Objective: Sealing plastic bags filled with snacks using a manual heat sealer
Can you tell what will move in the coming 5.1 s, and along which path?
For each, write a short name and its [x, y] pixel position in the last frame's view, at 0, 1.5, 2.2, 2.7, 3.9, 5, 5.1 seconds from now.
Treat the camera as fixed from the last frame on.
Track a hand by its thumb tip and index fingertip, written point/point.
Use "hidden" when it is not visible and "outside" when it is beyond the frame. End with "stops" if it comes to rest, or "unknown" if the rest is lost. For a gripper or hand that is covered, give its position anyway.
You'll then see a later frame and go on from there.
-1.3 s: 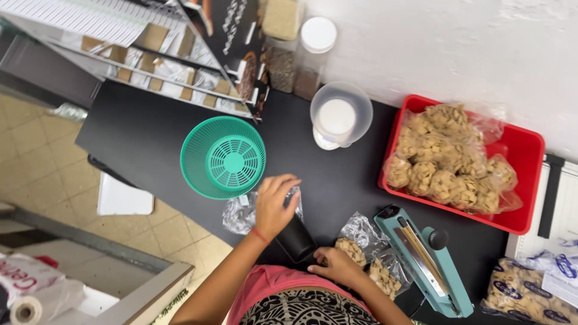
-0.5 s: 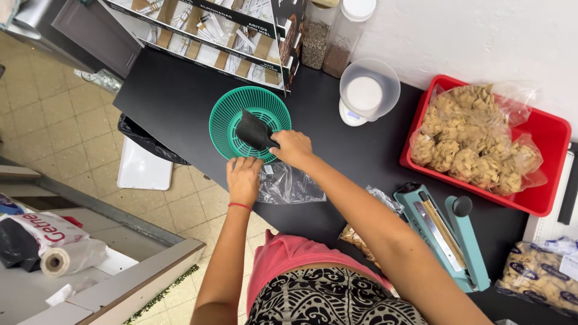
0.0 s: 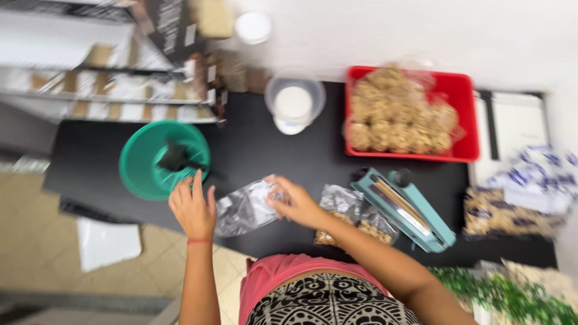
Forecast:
clear bag of square snacks: hidden [456, 145] [381, 222] [370, 219] [382, 222] [378, 225] [376, 226]
left hand: [210, 186]/[199, 173] [469, 100]/[460, 109] [369, 206]/[374, 204] [343, 195]/[347, 189] [372, 221]/[373, 224] [341, 190]/[334, 157] [358, 205]/[357, 172]
right hand: [269, 202]/[265, 179] [442, 189]/[450, 151] [411, 223]/[402, 210] [409, 219]/[407, 217] [406, 222]/[399, 227] [420, 225]/[416, 223] [416, 225]/[413, 224]

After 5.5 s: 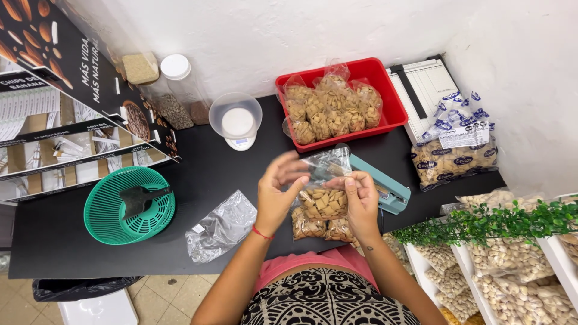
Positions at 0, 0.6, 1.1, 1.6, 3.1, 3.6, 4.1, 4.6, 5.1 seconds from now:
clear bag of square snacks: [323, 190] [318, 197] [316, 202] [316, 206] [324, 204] [319, 205] [322, 203] [347, 195] [356, 196]
left hand: [308, 178]/[296, 151] [313, 180]/[312, 156] [318, 190]/[319, 136] [321, 198]/[328, 151] [304, 182]/[317, 184] [299, 173]/[311, 171] [314, 177]/[316, 182] [343, 169]/[343, 166] [353, 178]/[354, 151]
right hand: [351, 178]/[349, 177] [339, 184]/[338, 184] [331, 189]/[330, 191] [333, 190]/[331, 194] [355, 188]/[354, 188] [334, 188]/[329, 190] [340, 184]/[334, 183] [368, 187]/[371, 182] [359, 199]/[363, 195]

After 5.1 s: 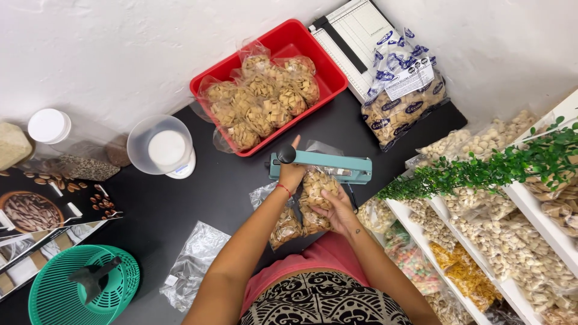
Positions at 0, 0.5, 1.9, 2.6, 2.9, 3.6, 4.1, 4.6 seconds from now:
left hand: [310, 168]/[301, 139] [305, 171]/[313, 163] [323, 174]/[336, 151] [294, 167]/[292, 148] [288, 121]/[300, 136] [309, 134]/[291, 144] [302, 139]/[288, 149] [295, 135]/[285, 148]
right hand: [322, 191]/[326, 181] [317, 187]/[325, 177] stops

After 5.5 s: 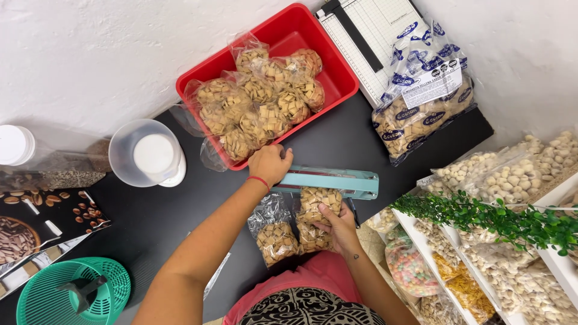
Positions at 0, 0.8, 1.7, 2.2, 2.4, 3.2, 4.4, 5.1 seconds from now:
clear bag of square snacks: [320, 202] [320, 194] [315, 199] [316, 200] [317, 201] [311, 217] [276, 226] [270, 232]
clear bag of square snacks: hidden hidden hidden hidden hidden hidden [239, 76] [241, 62]
clear bag of square snacks: [275, 235] [275, 235] [275, 235] [275, 235] [275, 235] [275, 235] [239, 250] [237, 245]
left hand: [291, 151]/[284, 162] [296, 156]/[286, 162] [322, 189]/[340, 172] [339, 178]/[342, 169] [334, 177]/[335, 174] [285, 195]/[285, 185] [217, 244]/[188, 227] [234, 55]/[230, 43]
right hand: [320, 204]/[327, 197] [321, 205]/[327, 198] [319, 209]/[328, 199] [318, 208]/[326, 198] [317, 210]/[326, 199] [309, 244]/[317, 221] [272, 274]/[271, 253] [269, 262]/[263, 261]

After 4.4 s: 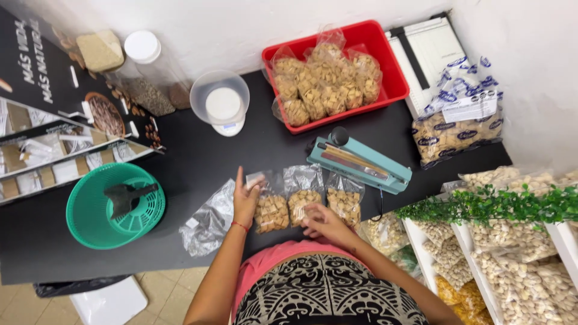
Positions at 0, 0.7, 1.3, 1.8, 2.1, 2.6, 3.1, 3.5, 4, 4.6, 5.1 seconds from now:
clear bag of square snacks: [327, 50] [328, 43] [337, 13] [341, 138] [331, 167] [339, 176] [345, 176] [345, 176] [336, 187] [333, 195] [329, 202]
left hand: [259, 187]/[239, 167] [325, 36]/[325, 26] outside [349, 108]/[332, 109] [357, 150]/[336, 138] [387, 132]/[357, 154] [382, 132]/[372, 152] [322, 157]/[326, 152] [359, 159]/[365, 151] [351, 158]/[348, 161] [332, 170]/[363, 155]
right hand: [305, 222]/[305, 208] [312, 202]/[304, 202] [356, 142]/[348, 135] [361, 148]/[336, 133] [339, 193]/[350, 151] [335, 195]/[362, 163] [340, 193]/[367, 166] [348, 200]/[365, 170] [339, 207]/[356, 174] [344, 216]/[349, 182] [351, 227]/[347, 193]

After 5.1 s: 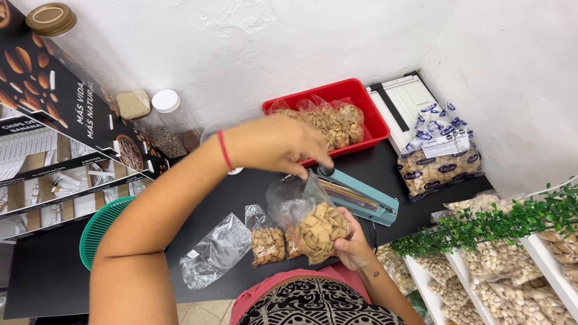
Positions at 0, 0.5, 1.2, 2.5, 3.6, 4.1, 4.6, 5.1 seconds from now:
clear bag of square snacks: [316, 224] [328, 215] [321, 192] [305, 190] [322, 196] [319, 183] [317, 198] [303, 203]
left hand: [306, 181]/[330, 168] [298, 162]/[297, 115] [298, 178]/[313, 178] [281, 179]/[286, 180] [300, 181]/[307, 173] [305, 179]/[313, 179] [289, 177]/[296, 180] [276, 182]/[277, 180]
right hand: [335, 243]/[332, 216] [340, 237]/[342, 207] [352, 189]/[342, 177] [335, 178]/[332, 177] [353, 175]/[347, 177] [339, 177]/[333, 182] [350, 186]/[344, 176] [302, 229]/[310, 198]

